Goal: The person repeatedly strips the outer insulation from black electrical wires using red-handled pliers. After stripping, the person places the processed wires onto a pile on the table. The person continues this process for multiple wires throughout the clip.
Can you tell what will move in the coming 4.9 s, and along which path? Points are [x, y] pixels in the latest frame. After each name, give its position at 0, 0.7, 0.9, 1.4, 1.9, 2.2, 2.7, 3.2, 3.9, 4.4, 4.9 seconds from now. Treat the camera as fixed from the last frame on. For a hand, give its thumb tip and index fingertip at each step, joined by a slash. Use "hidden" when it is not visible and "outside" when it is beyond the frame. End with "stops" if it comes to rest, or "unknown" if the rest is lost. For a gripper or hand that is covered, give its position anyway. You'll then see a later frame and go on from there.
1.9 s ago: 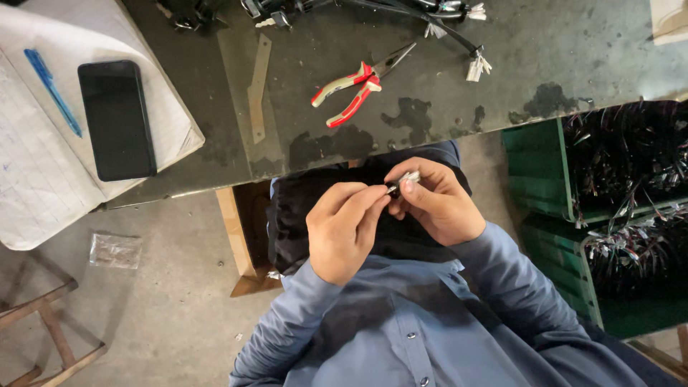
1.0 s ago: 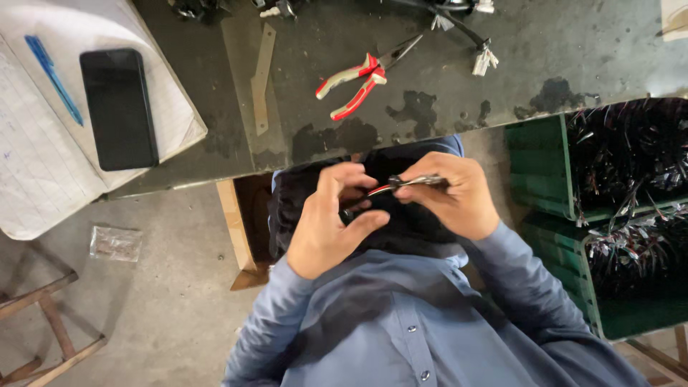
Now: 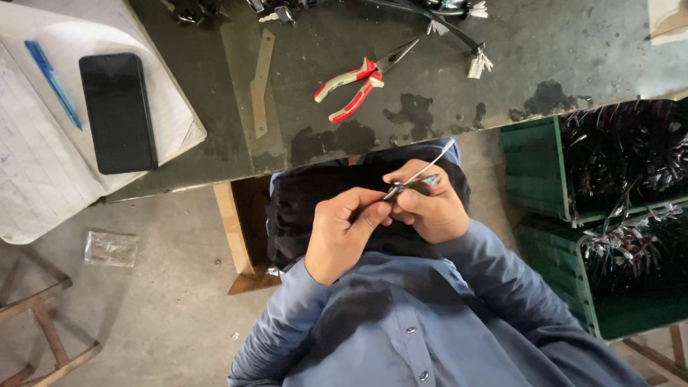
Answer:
red-handled pliers: [367, 76] [367, 76] [367, 76] [367, 76] [367, 76] [367, 76] [367, 76] [367, 76] [367, 76] [367, 76] [386, 203]
black switch cable with loose white lead: [393, 191] [395, 181] [338, 138] [301, 142] [280, 147] [279, 163] [284, 164] [281, 165] [299, 171] [330, 163] [390, 110]
left hand: [381, 204]/[384, 199] [381, 202]/[377, 204] [329, 185]/[347, 202] [326, 178]/[337, 152] [278, 147]/[305, 162] [291, 160]/[317, 167] [365, 194]/[349, 165] [364, 205]/[351, 181] [376, 196]/[380, 181] [406, 213]/[402, 195] [396, 230]/[389, 220]
right hand: [404, 195]/[394, 181] [441, 133]/[438, 143] [387, 236]/[373, 192] [371, 206]/[369, 190] [365, 209]/[367, 180] [366, 209]/[368, 183] [367, 208]/[369, 178] [367, 217]/[368, 188] [377, 203]/[381, 188] [414, 208]/[390, 203] [424, 191]/[419, 167]

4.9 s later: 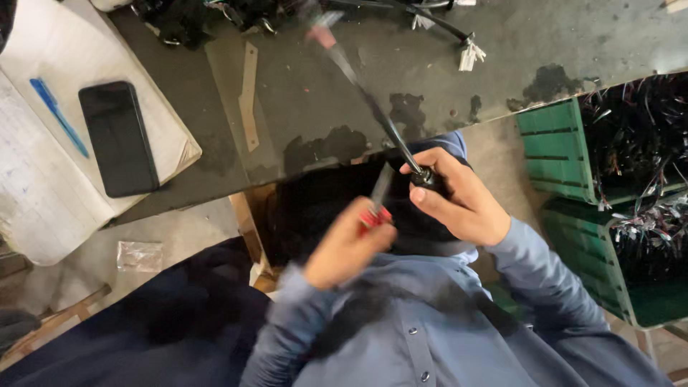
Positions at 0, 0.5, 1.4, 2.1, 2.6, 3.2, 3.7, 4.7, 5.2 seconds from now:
red-handled pliers: [375, 206] [366, 207] [359, 213] [340, 162] [332, 61] stops
black switch cable with loose white lead: [376, 113] [343, 133] [332, 172] [661, 9] hidden hidden hidden hidden hidden
black switch cable with white connector: hidden hidden hidden hidden hidden [404, 194] [286, 163] [308, 143] [304, 158]
left hand: [393, 232]/[386, 223] [378, 226]/[373, 207] [381, 204]/[371, 190] [352, 173]/[341, 159] unknown
right hand: [417, 192]/[410, 168] [393, 194]/[388, 158] [391, 218]/[394, 199] [527, 89]/[579, 51] [415, 165]/[429, 142] [436, 143]/[414, 160] [366, 216]/[366, 205] [368, 205]/[368, 176] [376, 211]/[379, 206]

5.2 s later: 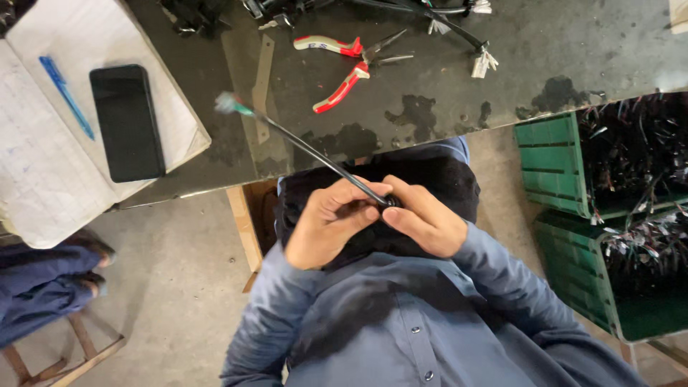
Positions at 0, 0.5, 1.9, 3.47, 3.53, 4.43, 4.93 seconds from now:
red-handled pliers: [354, 61] [359, 61] [370, 210] [318, 109] [326, 112] [325, 62] [325, 62]
black switch cable with white connector: [317, 156] [416, 89] [333, 137] hidden hidden hidden hidden
pile of black switch cables: [365, 6] [365, 6] [365, 6] [349, 1] [346, 19] outside outside
left hand: [379, 212]/[385, 195] [374, 95]/[350, 39] [384, 218]/[372, 205] [337, 128]/[315, 97] [340, 130]/[320, 97] unknown
right hand: [386, 212]/[388, 207] [425, 170]/[432, 143] [394, 191]/[397, 165] [387, 30]/outside [404, 49]/[389, 1] [387, 153]/[395, 128] [430, 146]/[412, 156]

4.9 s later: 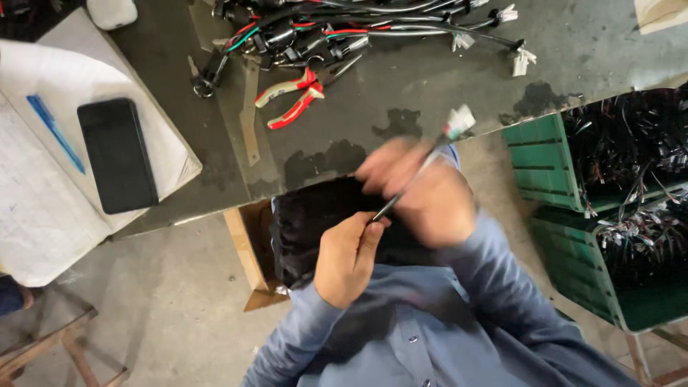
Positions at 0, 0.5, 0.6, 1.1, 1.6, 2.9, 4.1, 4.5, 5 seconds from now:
red-handled pliers: [306, 87] [306, 87] [306, 87] [306, 87] [306, 87] [317, 94] [361, 215] [361, 216] [363, 225]
black switch cable with white connector: [403, 191] [309, 150] [274, 178] [313, 148] [305, 149] [377, 108] [316, 141] [323, 159] [315, 158]
left hand: [380, 211]/[383, 208] [320, 206]/[340, 214] [296, 214]/[320, 215] [347, 208]/[334, 179] [366, 213]/[351, 185] [329, 119]/[302, 94] [367, 228]/[354, 221] [377, 218]/[365, 200] [374, 226]/[363, 214]
right hand: [415, 161]/[398, 171] [368, 224]/[361, 205] [357, 227]/[355, 212] [372, 216]/[372, 190] [372, 221]/[364, 198] [399, 184]/[401, 160] [385, 203]/[381, 183] [376, 215]/[382, 194] [375, 215]/[385, 195]

